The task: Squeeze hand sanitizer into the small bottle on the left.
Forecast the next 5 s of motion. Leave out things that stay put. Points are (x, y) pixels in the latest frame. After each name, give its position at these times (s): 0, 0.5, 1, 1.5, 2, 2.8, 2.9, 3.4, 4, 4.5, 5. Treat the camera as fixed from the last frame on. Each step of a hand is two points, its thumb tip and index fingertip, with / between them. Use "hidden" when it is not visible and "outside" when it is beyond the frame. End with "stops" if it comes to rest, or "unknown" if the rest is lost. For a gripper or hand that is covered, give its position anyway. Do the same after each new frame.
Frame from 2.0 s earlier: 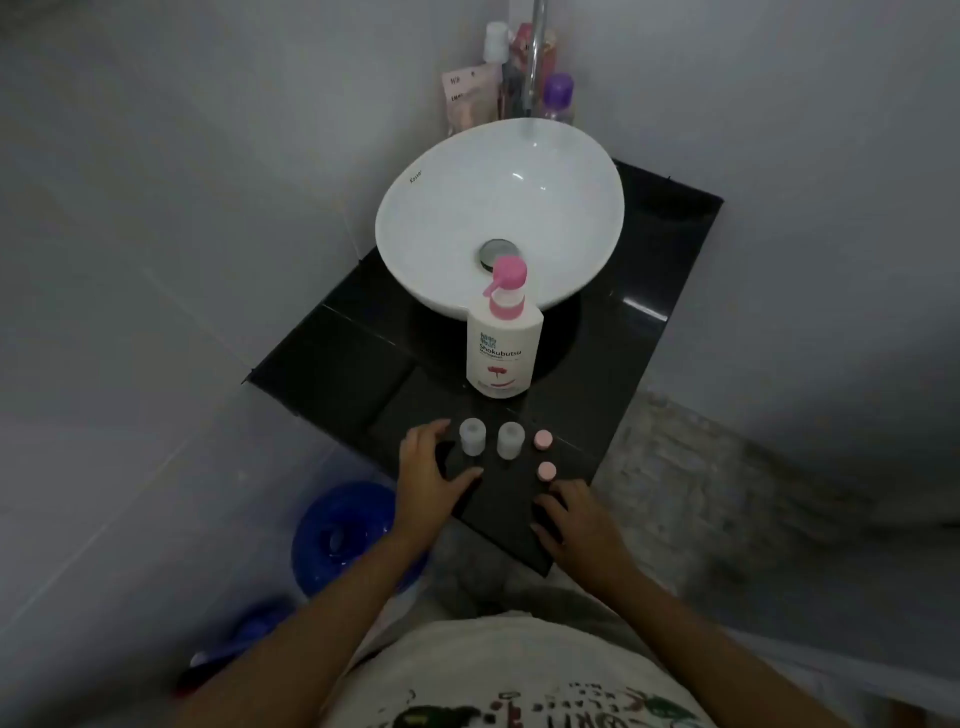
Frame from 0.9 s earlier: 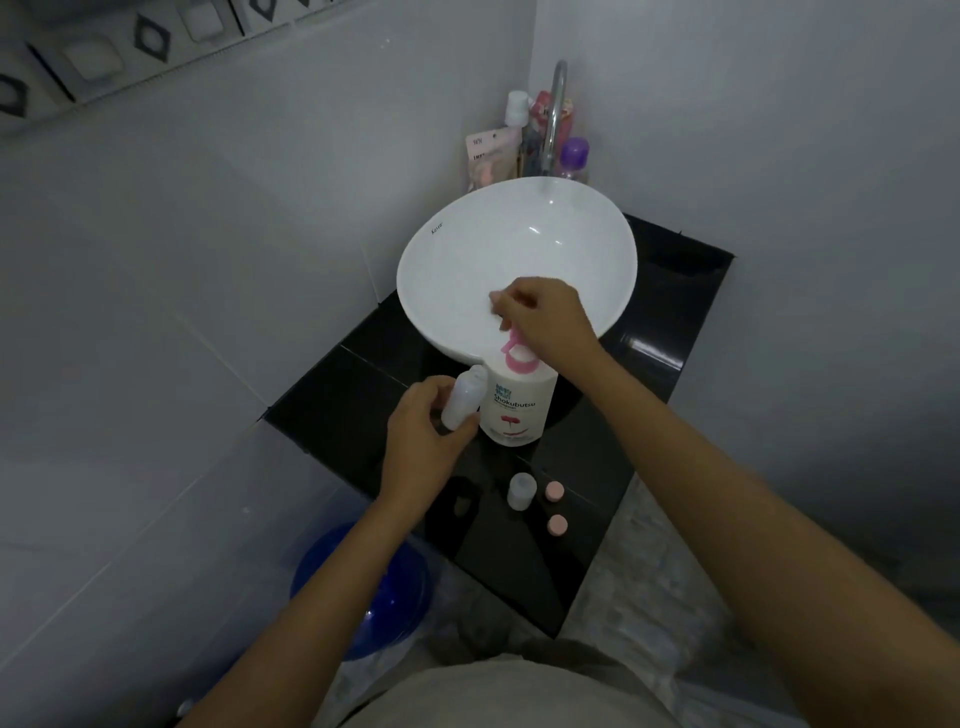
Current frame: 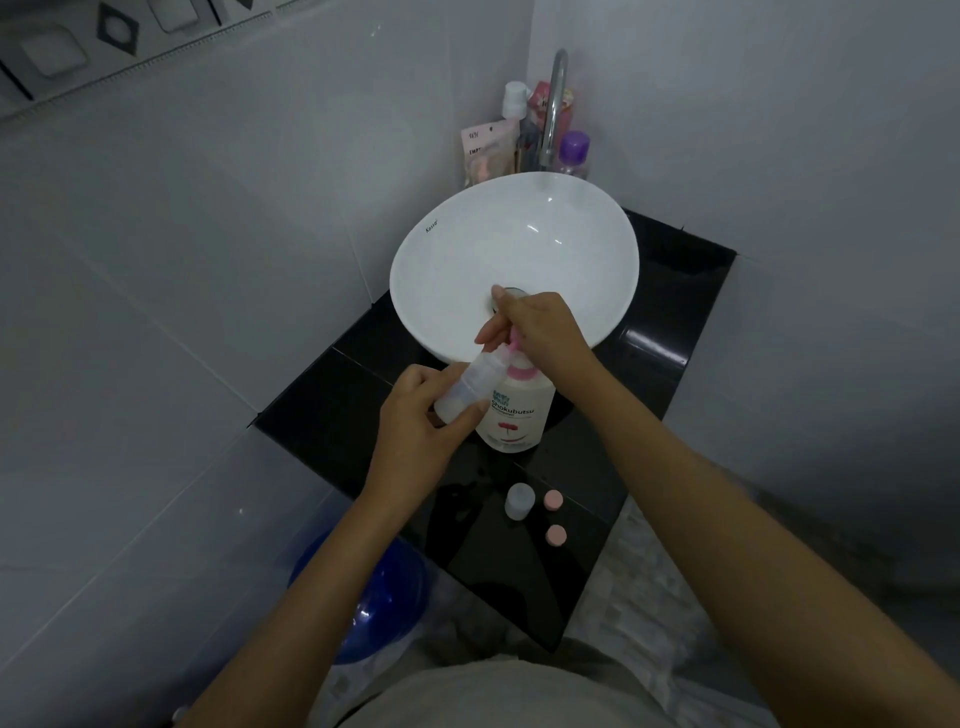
right hand: (496, 286)/(480, 340) (495, 308)/(478, 351) (494, 308)/(477, 346) (504, 304)/(479, 344) (502, 300)/(480, 342) stops

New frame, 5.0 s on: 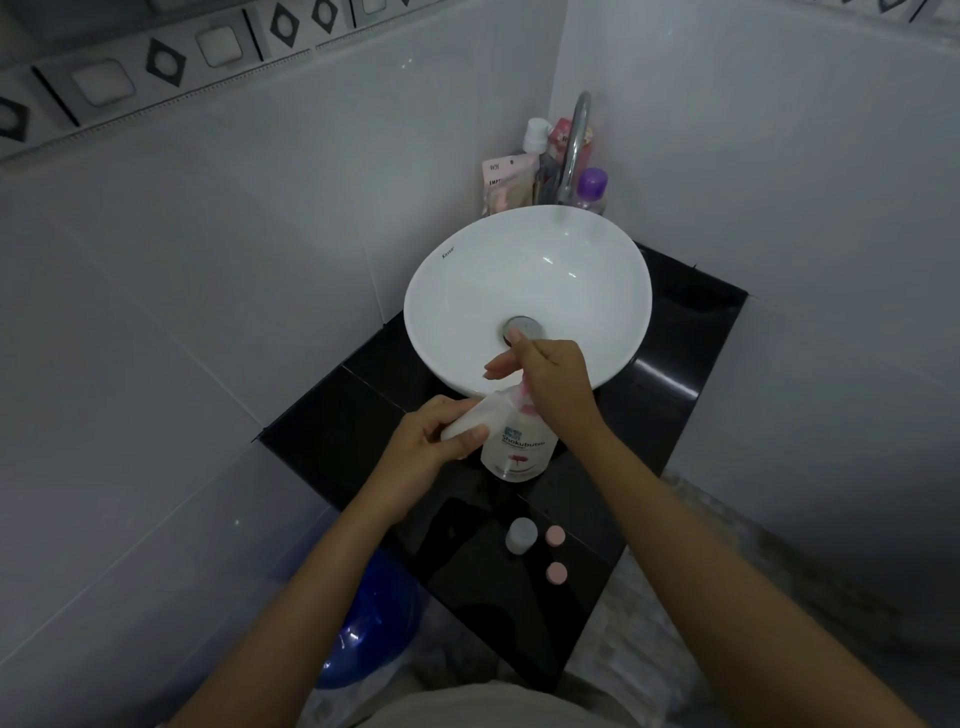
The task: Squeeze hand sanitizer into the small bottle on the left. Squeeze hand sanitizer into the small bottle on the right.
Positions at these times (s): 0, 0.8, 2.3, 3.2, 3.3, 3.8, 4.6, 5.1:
small translucent bottle: (480, 417) (486, 424) (470, 524) stops
small translucent bottle: (521, 536) (521, 536) (521, 536) (483, 421) (483, 422) (484, 415) stops
left hand: (482, 428)/(492, 398) (491, 433)/(495, 404) (514, 554)/(500, 491) (502, 430)/(493, 392) (500, 430)/(495, 392) (505, 424)/(495, 379) (497, 425)/(499, 395) (496, 422)/(503, 396)

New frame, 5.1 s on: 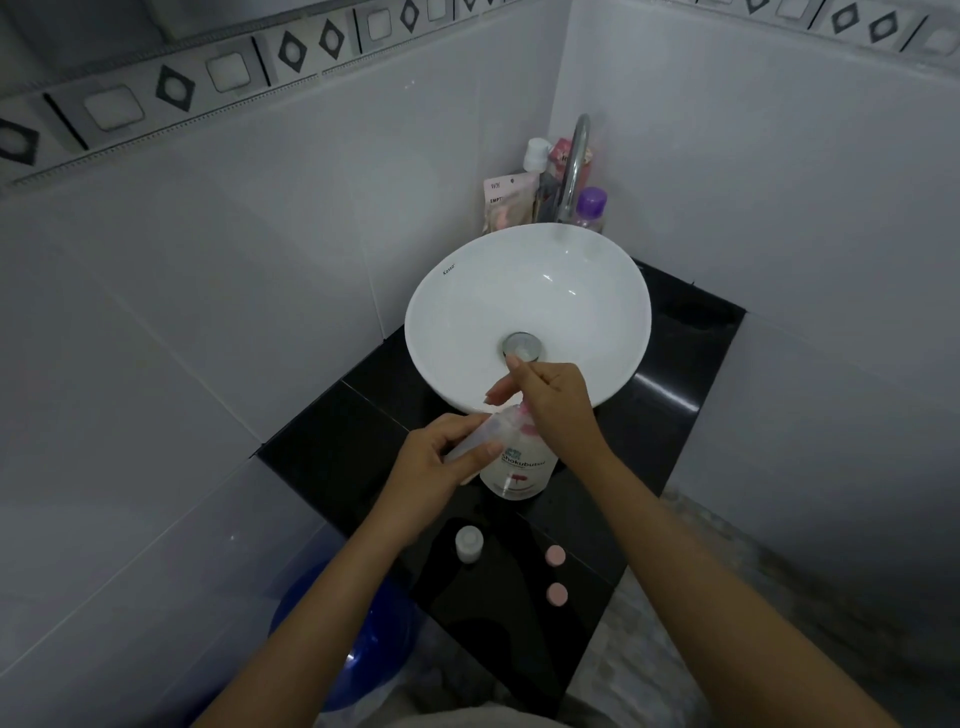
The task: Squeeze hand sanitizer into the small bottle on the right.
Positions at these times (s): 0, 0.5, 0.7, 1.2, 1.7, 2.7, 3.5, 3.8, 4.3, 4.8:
small translucent bottle: (486, 435) (485, 434) (480, 440) (481, 441) (481, 441) (480, 441) (481, 445) (476, 448) (472, 449) (467, 454)
left hand: (498, 443)/(504, 416) (497, 439)/(506, 414) (495, 444)/(504, 417) (495, 445)/(504, 419) (495, 443)/(504, 417) (493, 443)/(501, 418) (495, 442)/(501, 413) (490, 442)/(499, 415) (481, 444)/(491, 414) (473, 450)/(480, 419)
right hand: (510, 357)/(492, 395) (510, 356)/(490, 394) (505, 363)/(489, 397) (508, 363)/(490, 396) (507, 363)/(490, 397) (511, 366)/(491, 399) (506, 353)/(491, 388) (506, 352)/(492, 384) (504, 352)/(492, 379) (516, 350)/(508, 370)

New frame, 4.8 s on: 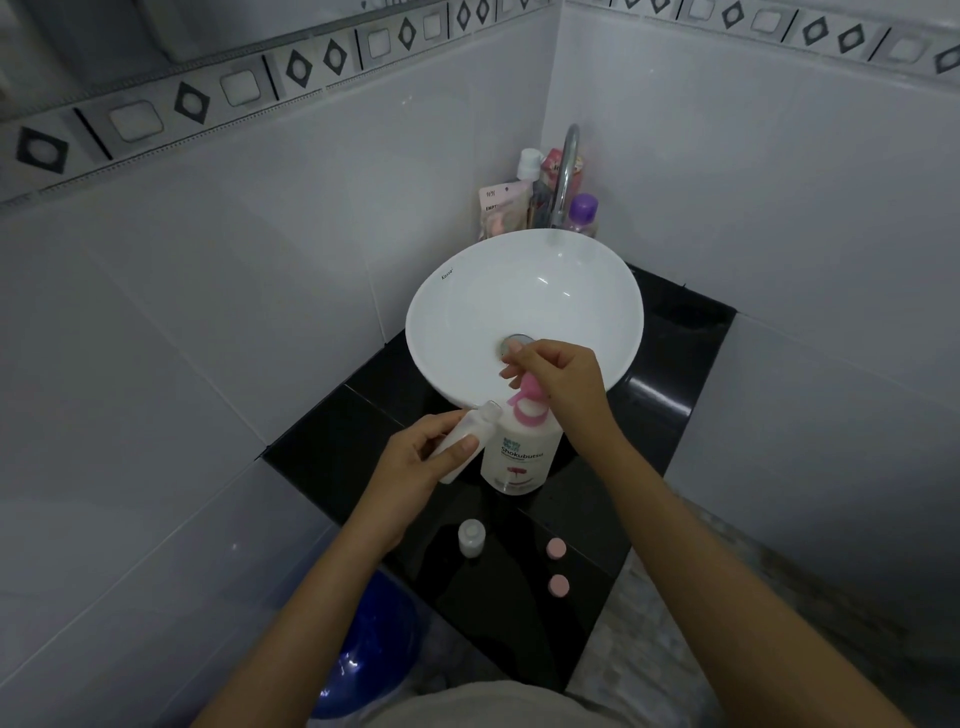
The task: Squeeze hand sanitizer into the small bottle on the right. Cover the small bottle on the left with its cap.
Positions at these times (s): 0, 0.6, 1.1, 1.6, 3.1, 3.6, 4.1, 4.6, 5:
small translucent bottle: (468, 441) (481, 506) (478, 529) (485, 529) (521, 534) (514, 537) (514, 544) (514, 540) (513, 534)
small pink cap: (557, 548) (557, 548) (556, 547) (561, 498) (571, 514) (564, 520) (565, 529) (562, 522) (561, 518)
left hand: (474, 438)/(480, 408) (486, 500)/(492, 471) (481, 519)/(484, 488) (490, 521)/(495, 491) (526, 516)/(536, 490) (521, 517)/(530, 492) (523, 520)/(533, 495) (522, 519)/(533, 497) (529, 534)/(528, 498)
right hand: (513, 343)/(506, 362) (586, 457)/(575, 467) (543, 542)/(563, 542) (561, 495)/(554, 481) (569, 500)/(562, 480) (569, 494)/(562, 502) (563, 508)/(556, 487) (551, 507)/(550, 502) (556, 503)/(549, 498)

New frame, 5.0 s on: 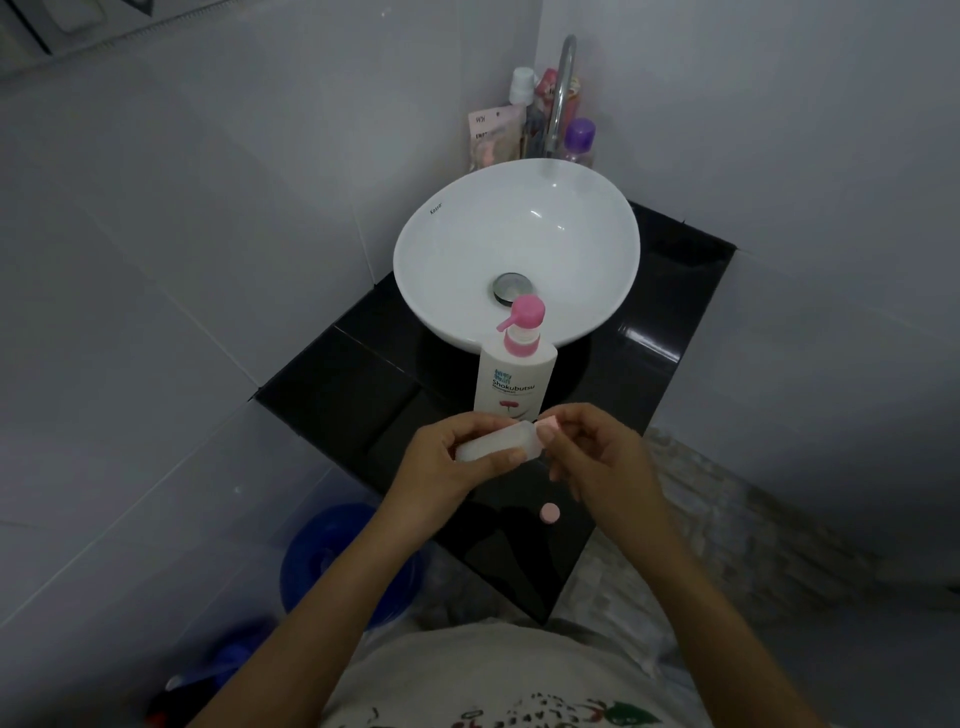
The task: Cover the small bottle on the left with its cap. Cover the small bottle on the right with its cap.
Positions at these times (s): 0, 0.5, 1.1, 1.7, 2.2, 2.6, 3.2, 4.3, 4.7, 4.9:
small translucent bottle: (468, 478) (468, 478) (466, 466) (445, 452) (502, 447) (517, 447) (519, 451) (510, 449) (505, 444) (502, 445)
small translucent bottle: (499, 444) (511, 478) stops
small pink cap: (547, 429) (517, 467) stops
small pink cap: (549, 513) (548, 514) (547, 515) (554, 473) (560, 431) (577, 437) (578, 443) (568, 439) (563, 432) (557, 431)
left hand: (518, 455)/(518, 423) (445, 482)/(444, 460) (474, 484)/(469, 454) (455, 464)/(446, 427) (507, 453)/(522, 421) (521, 450)/(531, 424) (525, 452)/(538, 425) (516, 443)/(532, 425) (512, 449)/(521, 420) (515, 451)/(521, 420)
right hand: (546, 425)/(539, 421) (514, 471)/(511, 450) (537, 497)/(556, 472) (551, 470)/(557, 462) (568, 444)/(554, 411) (582, 435)/(576, 416) (586, 426)/(569, 433) (564, 442)/(557, 428) (559, 436)/(550, 429) (558, 424)/(546, 428)

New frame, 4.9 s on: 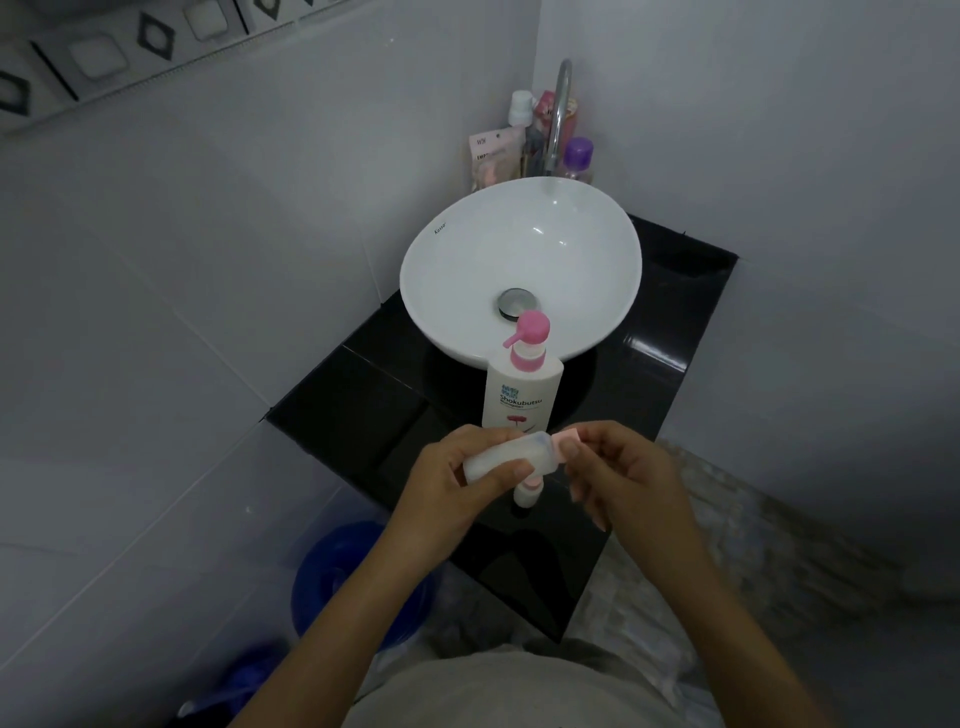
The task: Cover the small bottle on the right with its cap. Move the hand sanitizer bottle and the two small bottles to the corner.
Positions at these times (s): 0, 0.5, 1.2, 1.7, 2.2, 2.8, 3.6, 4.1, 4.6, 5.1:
white pump bottle with pink top: (522, 390) (522, 390) (522, 390) (522, 390) (522, 390) (285, 342) stops
small translucent bottle: (511, 459) (488, 482) (480, 487) stops
small pink cap: (566, 444) (503, 457) (482, 474) (481, 472) (481, 472) (481, 472) (481, 472) (481, 472) (481, 475) (475, 469)
left hand: (525, 466)/(529, 434) (500, 498)/(500, 462) (476, 509)/(481, 471) (501, 407)/(496, 368) (463, 395)/(453, 361) (291, 363)/(264, 355) (285, 380)/(249, 369) (448, 449)/(449, 415) (479, 504)/(483, 465) (479, 493)/(478, 465)
right hand: (566, 438)/(555, 442) (558, 442)/(554, 428) (563, 468)/(567, 463) (535, 413)/(541, 377) (496, 390)/(495, 366) (319, 344)/(300, 318) (316, 346)/(311, 316) (467, 413)/(467, 388) (530, 505)/(531, 472) (523, 499)/(521, 474)

